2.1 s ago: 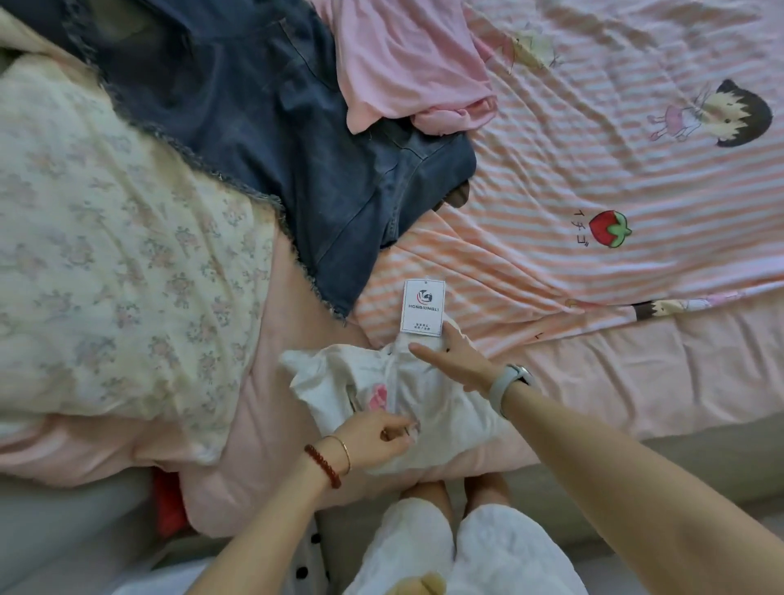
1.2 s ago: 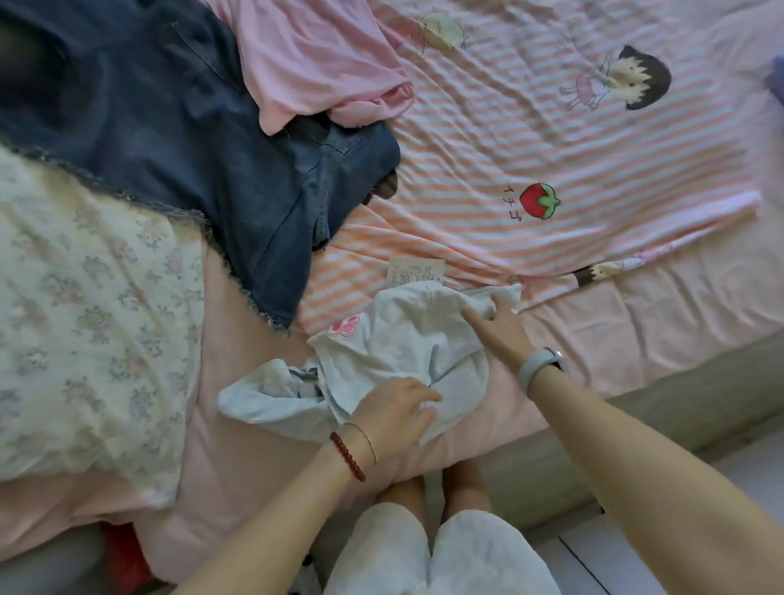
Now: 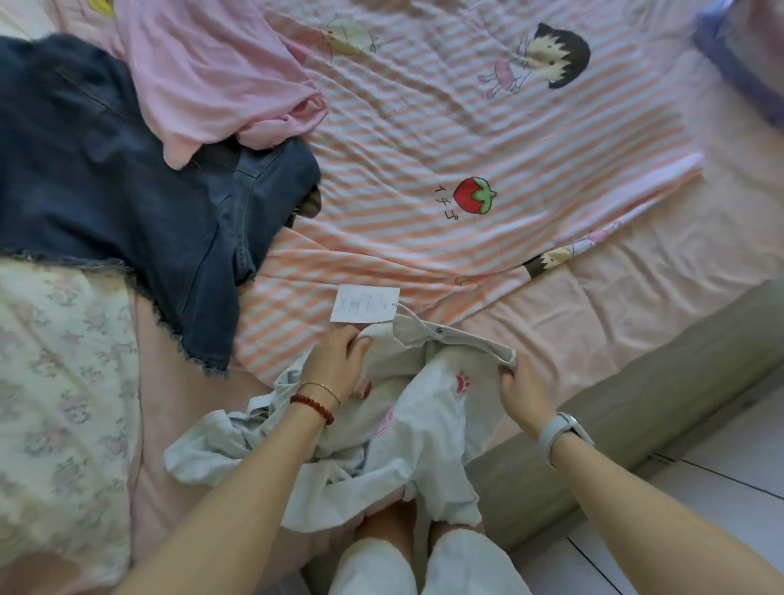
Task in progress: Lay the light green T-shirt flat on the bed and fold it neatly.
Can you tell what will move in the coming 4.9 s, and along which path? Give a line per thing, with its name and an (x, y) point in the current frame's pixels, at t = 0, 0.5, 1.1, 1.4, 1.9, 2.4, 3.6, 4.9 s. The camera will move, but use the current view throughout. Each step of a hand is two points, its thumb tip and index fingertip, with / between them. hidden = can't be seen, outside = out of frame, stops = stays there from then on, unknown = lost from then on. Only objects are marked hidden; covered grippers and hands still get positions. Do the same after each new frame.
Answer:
light green T-shirt with pink paw prints: (386, 429) (502, 405) hidden hidden (465, 78) (427, 205) (434, 229) (456, 226)
left hand: (365, 335)/(362, 343) (312, 215)/(315, 251) unknown
right hand: (504, 364)/(500, 361) (709, 167)/(689, 164) unknown

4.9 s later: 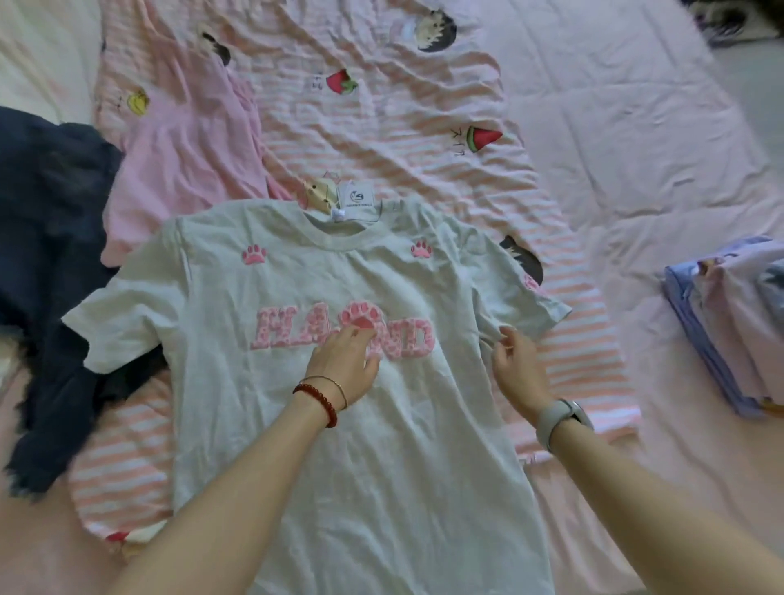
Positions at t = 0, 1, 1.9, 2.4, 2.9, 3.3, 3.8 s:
light green T-shirt with pink paw prints: (355, 405) (413, 320) (450, 334) (386, 344) (351, 363) (354, 364) (344, 373)
left hand: (374, 348)/(373, 326) (518, 262)/(515, 230) (546, 218)/(540, 220) (414, 225)/(413, 249) (419, 287)/(411, 248) (356, 277)/(351, 253) (119, 321)/(149, 344)
right hand: (498, 343)/(498, 326) (583, 262)/(579, 281) (594, 296)/(592, 296) (476, 333)/(469, 316) (437, 363)/(426, 331) (397, 357)/(394, 320) (285, 371)/(280, 338)

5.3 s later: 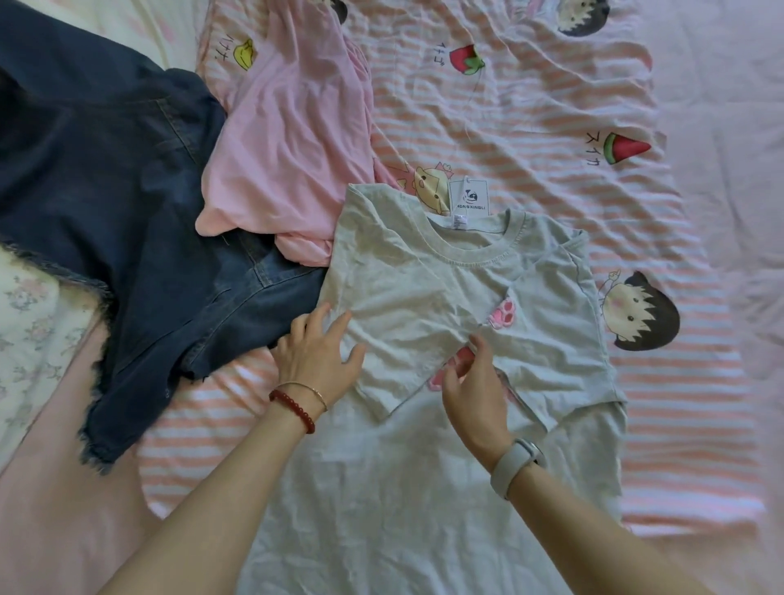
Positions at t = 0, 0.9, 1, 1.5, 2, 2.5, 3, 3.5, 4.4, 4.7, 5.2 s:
light green T-shirt with pink paw prints: (441, 411) (459, 372) (461, 376) (456, 492) (433, 525) (440, 535) (521, 375) (477, 353) (470, 357) (454, 353) (477, 350)
left hand: (358, 343)/(347, 309) (404, 236)/(394, 194) (407, 227)/(400, 212) (387, 409)/(385, 404) (354, 568)/(334, 561) (357, 412)/(352, 389) (408, 210)/(395, 196) (327, 408)/(356, 365) (415, 316)/(401, 271) (511, 373)/(510, 330) (484, 349)/(491, 335)
right hand: (450, 362)/(468, 327) (539, 255)/(549, 215) (544, 246)/(546, 239) (603, 422)/(579, 401) (569, 557)/(552, 533) (571, 434)/(571, 413) (743, 253)/(748, 231) (623, 447)/(615, 401) (659, 334)/(677, 318) (632, 364)/(637, 380) (633, 346)/(636, 311)

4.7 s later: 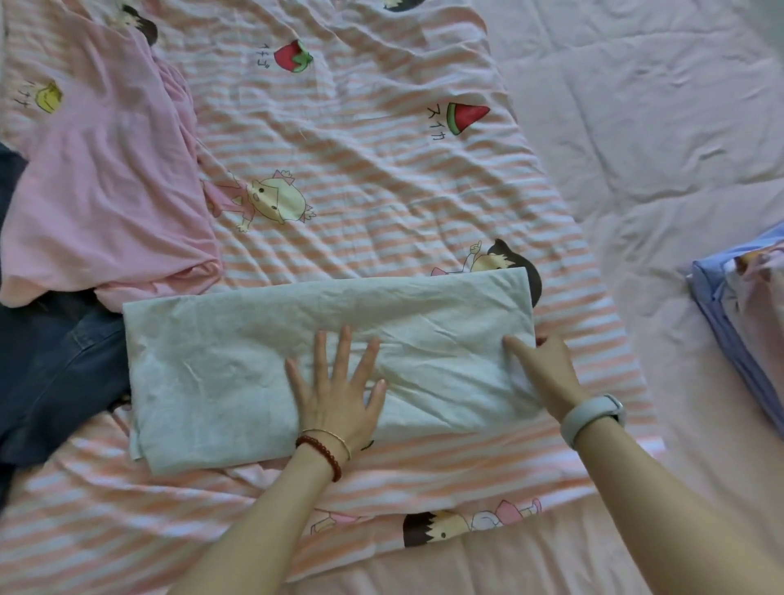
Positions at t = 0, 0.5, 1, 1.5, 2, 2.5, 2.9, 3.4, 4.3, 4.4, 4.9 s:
light green T-shirt with pink paw prints: (333, 366) (333, 357) (263, 360) (258, 359) (246, 361) (259, 361) (271, 365) (278, 362) (522, 505) (588, 486) outside
left hand: (383, 376)/(372, 332) (339, 360)/(348, 343) (163, 380)/(181, 374) (148, 404)/(108, 378) (254, 476)/(262, 395) (267, 463)/(270, 397) (219, 354)/(192, 315) (174, 385)/(163, 392) (472, 546)/(481, 557) (577, 517)/(590, 524) outside
right hand: (504, 336)/(512, 351) (455, 329)/(436, 295) (272, 393)/(257, 367) (327, 429)/(320, 392) (295, 454)/(320, 384) (332, 431)/(339, 392) (268, 347)/(259, 308) (307, 352)/(320, 338) outside/(720, 552) outside outside

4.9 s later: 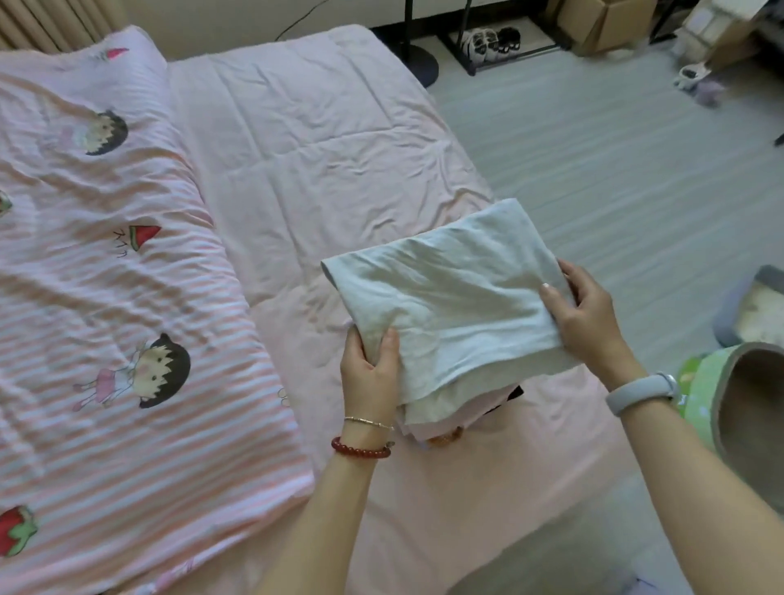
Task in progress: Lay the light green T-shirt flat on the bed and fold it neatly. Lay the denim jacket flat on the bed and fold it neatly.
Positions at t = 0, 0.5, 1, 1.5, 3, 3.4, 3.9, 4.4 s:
light green T-shirt with pink paw prints: (456, 307) (444, 333) (441, 339) (471, 310) stops
left hand: (390, 329)/(385, 318) (435, 352)/(398, 303) (463, 370)/(434, 312) (332, 395)/(313, 355) outside outside outside unknown
right hand: (540, 284)/(539, 256) (520, 310)/(515, 276) (461, 337)/(466, 296) (422, 379)/(413, 359) outside outside (27, 540)/(28, 512) outside

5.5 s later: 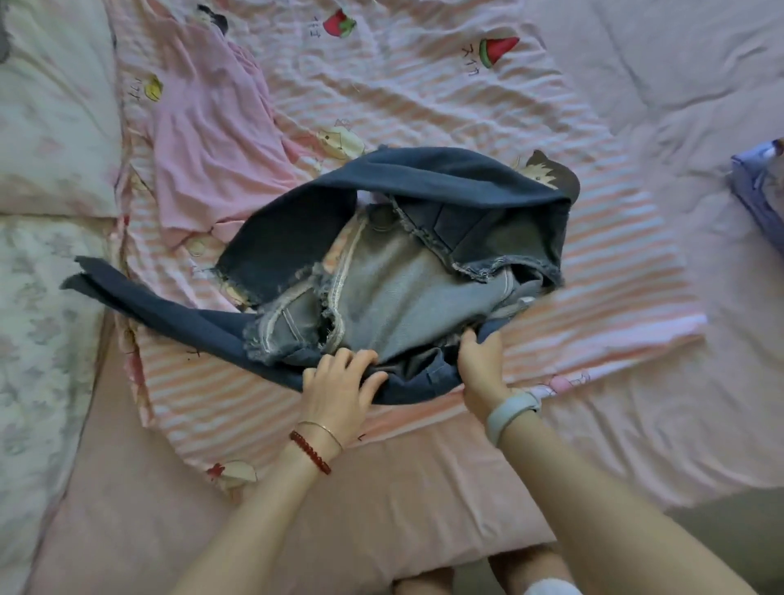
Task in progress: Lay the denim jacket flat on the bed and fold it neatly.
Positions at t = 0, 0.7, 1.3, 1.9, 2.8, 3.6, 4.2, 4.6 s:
dark blue frayed denim jacket: (386, 282) (624, 327) (710, 318) outside (297, 315) (346, 293) (301, 276) (334, 287)
left hand: (381, 369)/(371, 355) (579, 237)/(585, 203) (586, 219)/(578, 207) (372, 305)/(345, 333) (233, 285)/(211, 267) (267, 222)/(264, 217) (272, 233)/(314, 241) (356, 271)/(347, 274)
right hand: (466, 333)/(473, 323) (751, 341)/(752, 311) (753, 333)/(740, 325) outside (413, 186)/(405, 186) (454, 262)/(462, 257) (352, 215)/(335, 211) (519, 301)/(520, 309)

